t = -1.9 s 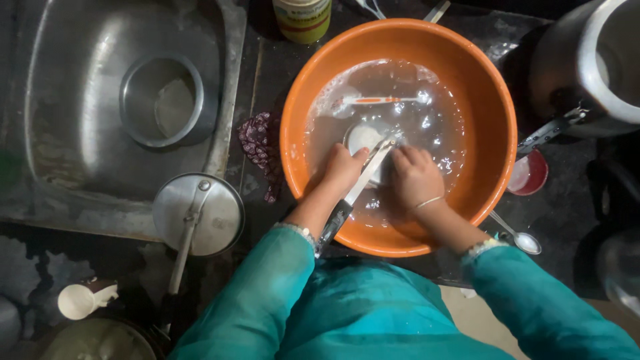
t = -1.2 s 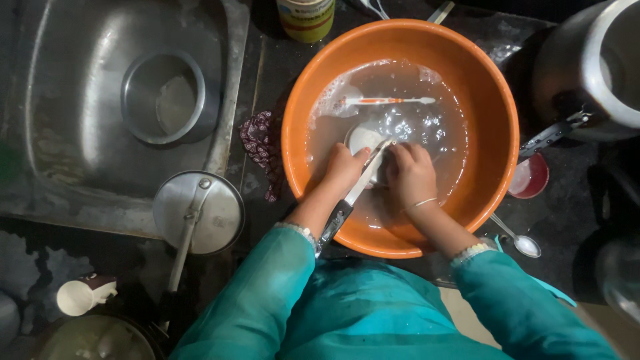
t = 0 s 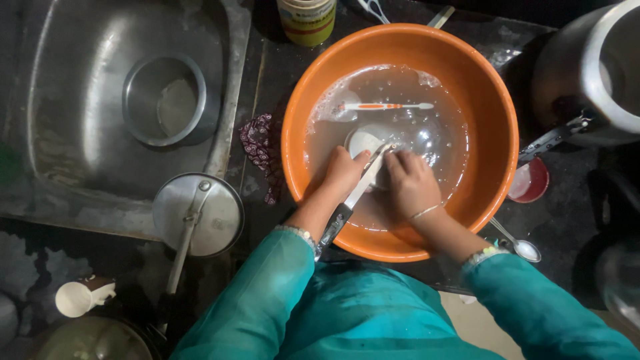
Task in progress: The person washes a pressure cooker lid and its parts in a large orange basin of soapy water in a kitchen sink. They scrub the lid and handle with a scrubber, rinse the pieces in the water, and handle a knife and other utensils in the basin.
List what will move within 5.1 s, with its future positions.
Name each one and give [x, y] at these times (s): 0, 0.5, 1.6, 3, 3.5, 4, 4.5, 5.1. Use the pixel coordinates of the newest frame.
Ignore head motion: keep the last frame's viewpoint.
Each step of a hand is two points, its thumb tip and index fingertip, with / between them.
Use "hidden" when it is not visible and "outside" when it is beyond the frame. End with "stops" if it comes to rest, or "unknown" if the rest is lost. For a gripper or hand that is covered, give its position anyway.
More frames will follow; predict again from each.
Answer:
small pressure cooker lid with black handle: [371, 160] [371, 158] [372, 157] [372, 159] [375, 157] [368, 155] [362, 153] [363, 139]
steel wool scrubber: [387, 166] [387, 166] [386, 166] hidden [414, 197] stops
left hand: [369, 151]/[352, 154] [368, 151]/[355, 157] [368, 150]/[352, 153] [369, 152]/[350, 154] [366, 150]/[353, 164] [360, 143]/[340, 150] [360, 143]/[341, 149] [361, 138]/[342, 141]
right hand: [389, 180]/[386, 156] [386, 183]/[384, 160] [388, 182]/[379, 160] [388, 170]/[380, 145] [423, 177]/[430, 168] [399, 141]/[391, 141] [376, 140]/[384, 140] [446, 139]/[440, 142]

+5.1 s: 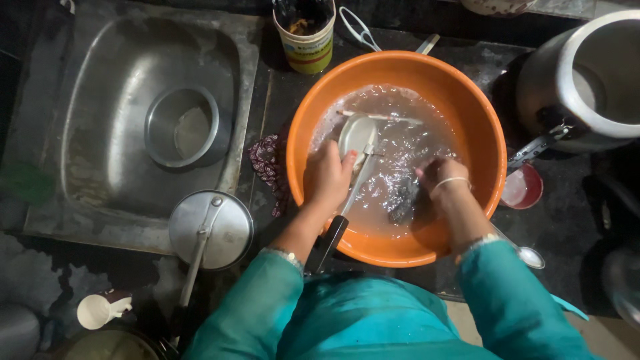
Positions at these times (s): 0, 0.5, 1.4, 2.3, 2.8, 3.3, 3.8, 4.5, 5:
small pressure cooker lid with black handle: [358, 153] [356, 151] [355, 156] [362, 146] [350, 145] [354, 153] [362, 152] [369, 151] [369, 163]
steel wool scrubber: [403, 200] [403, 200] [403, 200] [403, 200] [407, 194] [451, 192] [515, 179] [531, 176] [510, 184]
left hand: [356, 152]/[339, 156] [351, 151]/[336, 155] [334, 148]/[338, 154] [338, 146]/[340, 138] [325, 141]/[331, 143] [338, 148]/[336, 145] [367, 173]/[362, 173] [367, 169]/[368, 175] [366, 180]/[366, 183]
right hand: [439, 153]/[433, 155] [375, 152]/[374, 144] [424, 137]/[415, 141] [423, 166]/[426, 165] [406, 202]/[406, 181] [447, 184]/[437, 178] [502, 173]/[498, 163] [498, 188]/[516, 173] [489, 190]/[492, 186]

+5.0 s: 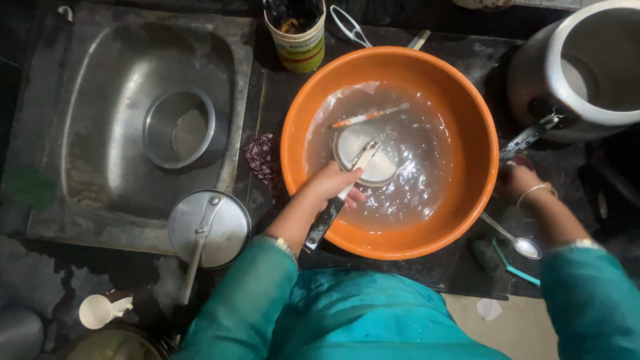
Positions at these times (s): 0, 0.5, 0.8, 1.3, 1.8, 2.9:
small pressure cooker lid with black handle: [365, 157] [372, 151] [373, 153] [337, 161] [337, 155] [342, 158]
steel wool scrubber: [506, 174] [539, 180] [472, 159] [359, 161] hidden hidden
left hand: [362, 174]/[363, 178] [362, 177]/[359, 173] [359, 189]/[354, 175] [329, 214]/[322, 184] stops
right hand: [489, 184]/[492, 179] [554, 190]/[555, 185] [482, 174]/[483, 155] [375, 183]/[362, 164] [351, 209]/[340, 189] [365, 200]/[347, 184]

